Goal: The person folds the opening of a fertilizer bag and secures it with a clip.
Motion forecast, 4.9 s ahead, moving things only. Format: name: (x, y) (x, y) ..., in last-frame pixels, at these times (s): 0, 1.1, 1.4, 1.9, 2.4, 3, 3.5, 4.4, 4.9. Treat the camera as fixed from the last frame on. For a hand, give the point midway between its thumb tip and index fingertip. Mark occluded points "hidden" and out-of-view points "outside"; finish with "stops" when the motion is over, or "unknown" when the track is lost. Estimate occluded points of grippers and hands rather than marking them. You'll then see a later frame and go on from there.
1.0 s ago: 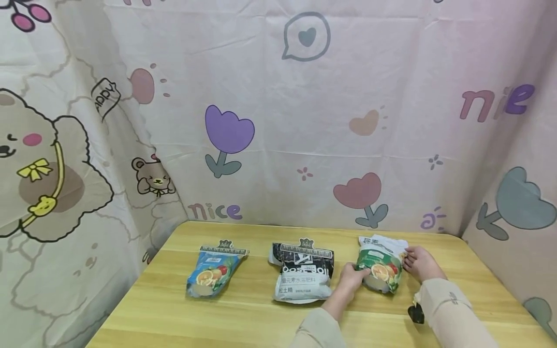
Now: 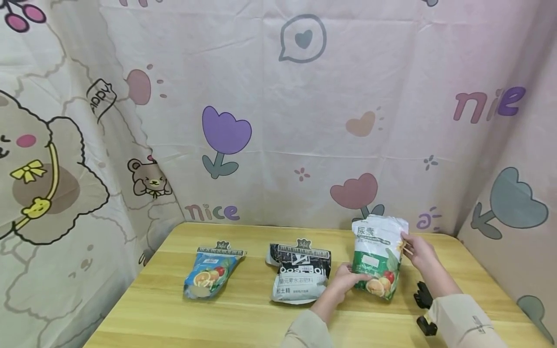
green and white fertilizer bag: (378, 258) (384, 270) (388, 271) (395, 273) (396, 275) (396, 274) (396, 274) (392, 278) (392, 281)
left hand: (362, 274) (370, 284) (374, 285) (380, 287) (383, 260) (382, 258) (381, 257) (387, 259) (392, 266)

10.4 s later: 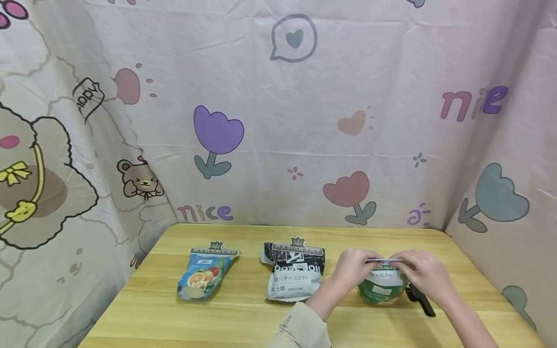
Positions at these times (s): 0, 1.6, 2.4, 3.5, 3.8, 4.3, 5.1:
black bag clip: (421, 300) hidden (432, 259) (411, 240) (409, 243) (405, 244) (402, 248)

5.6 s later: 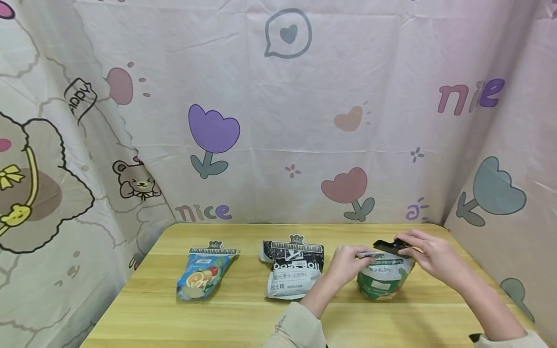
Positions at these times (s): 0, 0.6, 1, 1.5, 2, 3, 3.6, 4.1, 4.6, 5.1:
green and white fertilizer bag: (383, 276) (382, 275) (382, 275) (382, 276) (382, 277) (384, 273) (373, 257) (375, 264) (376, 270) (381, 270)
black bag clip: (393, 247) (380, 253) (378, 253) (377, 254) (385, 252) (387, 249) (369, 226) (366, 234) (366, 243) (370, 244)
left hand: (373, 260) (372, 261) (373, 261) (373, 262) (372, 260) (367, 281) (364, 271) (360, 270) (365, 273) (371, 274)
right hand: (398, 247) (380, 254) (383, 255) (383, 255) (390, 252) (392, 279) (384, 266) (383, 274) (388, 277) (395, 276)

